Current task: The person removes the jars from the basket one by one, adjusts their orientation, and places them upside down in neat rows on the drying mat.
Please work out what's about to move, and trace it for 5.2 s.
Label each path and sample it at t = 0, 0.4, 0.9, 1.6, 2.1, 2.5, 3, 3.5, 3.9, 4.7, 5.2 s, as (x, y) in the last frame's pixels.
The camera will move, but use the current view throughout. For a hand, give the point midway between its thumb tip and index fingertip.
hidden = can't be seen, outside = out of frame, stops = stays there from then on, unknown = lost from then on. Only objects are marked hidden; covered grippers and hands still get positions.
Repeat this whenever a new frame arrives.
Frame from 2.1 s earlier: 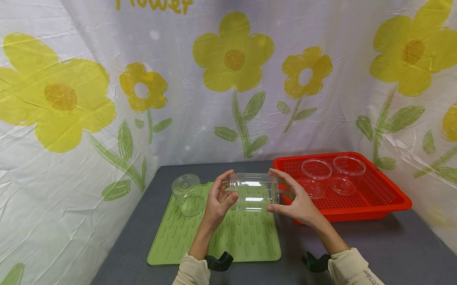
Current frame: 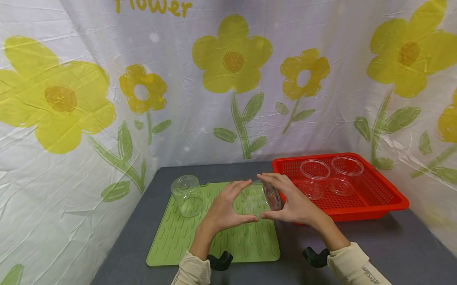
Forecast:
clear plastic jar: (257, 198) (256, 195) (249, 189) (247, 190) (245, 190) (243, 190) (241, 191) (238, 194) (236, 196) (204, 213) (187, 224)
left hand: (251, 199) (247, 196) (238, 191) (236, 191) (235, 191) (229, 191) (191, 192) (160, 198) (156, 205) (165, 225) (165, 227)
right hand: (255, 196) (256, 190) (258, 181) (248, 182) (246, 181) (244, 181) (242, 181) (237, 184) (234, 187) (202, 202) (182, 211)

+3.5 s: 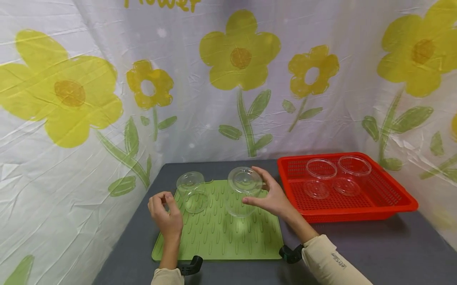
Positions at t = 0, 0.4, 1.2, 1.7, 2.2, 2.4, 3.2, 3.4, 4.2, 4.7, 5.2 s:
clear plastic jar: (243, 192) (240, 194) (209, 210) (192, 220) (183, 225) stops
left hand: (166, 194) (161, 201) (170, 221) (170, 222) (166, 223) stops
right hand: (243, 182) (239, 185) (207, 199) (188, 207) (179, 211) (180, 212) (180, 213) (181, 212) (213, 190) (256, 168) (285, 155)

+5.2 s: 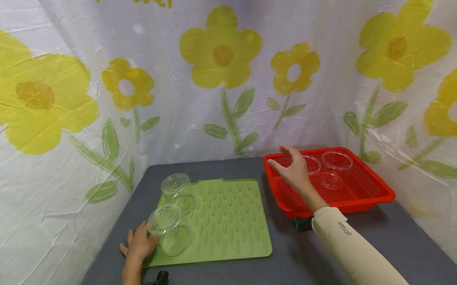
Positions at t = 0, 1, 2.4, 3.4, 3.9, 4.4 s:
clear plastic jar: (306, 174) (306, 174) (304, 174) (302, 169) (300, 166) (296, 161)
left hand: (152, 228) (151, 228) (152, 228) (151, 228) (151, 228) (147, 217)
right hand: (270, 153) (306, 155) (304, 164) (300, 158) (298, 155) (295, 149)

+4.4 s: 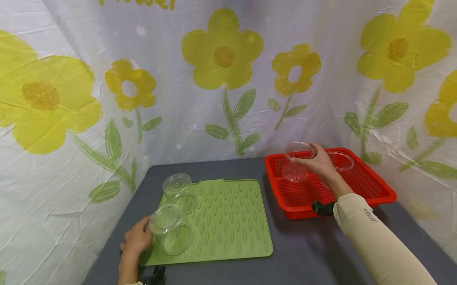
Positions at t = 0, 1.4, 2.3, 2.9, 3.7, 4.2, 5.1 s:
clear plastic jar: (297, 162) (276, 154) (257, 162) (247, 172) (243, 175) (237, 174) (236, 171)
left hand: (149, 217) (178, 167) (216, 167) (232, 169) (233, 172) (225, 171) (218, 167)
right hand: (296, 150) (273, 144) (255, 152) (245, 161) (240, 166) (242, 167) (240, 170)

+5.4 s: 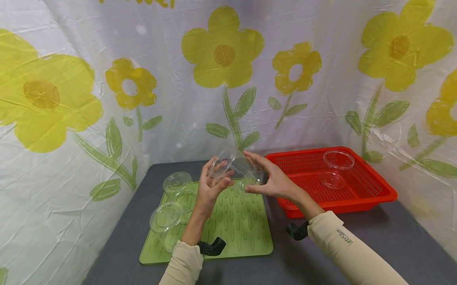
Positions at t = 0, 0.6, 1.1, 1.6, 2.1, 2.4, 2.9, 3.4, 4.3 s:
clear plastic jar: (236, 169) (237, 170) (240, 172) (240, 177) (240, 179) (239, 179) (235, 177) (232, 173) (237, 175)
left hand: (217, 166) (218, 167) (219, 160) (231, 169) (228, 172) (226, 172) (218, 171) (214, 170) (225, 177)
right hand: (240, 169) (241, 170) (242, 172) (240, 179) (240, 181) (239, 181) (242, 170) (242, 166) (240, 171)

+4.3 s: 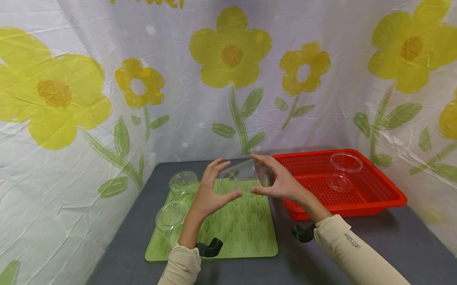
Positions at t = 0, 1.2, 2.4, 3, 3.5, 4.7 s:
left hand: (231, 177) (239, 185) (231, 178) (231, 178) (229, 179) (158, 171)
right hand: (247, 172) (240, 180) (243, 171) (240, 170) (238, 170) (235, 169)

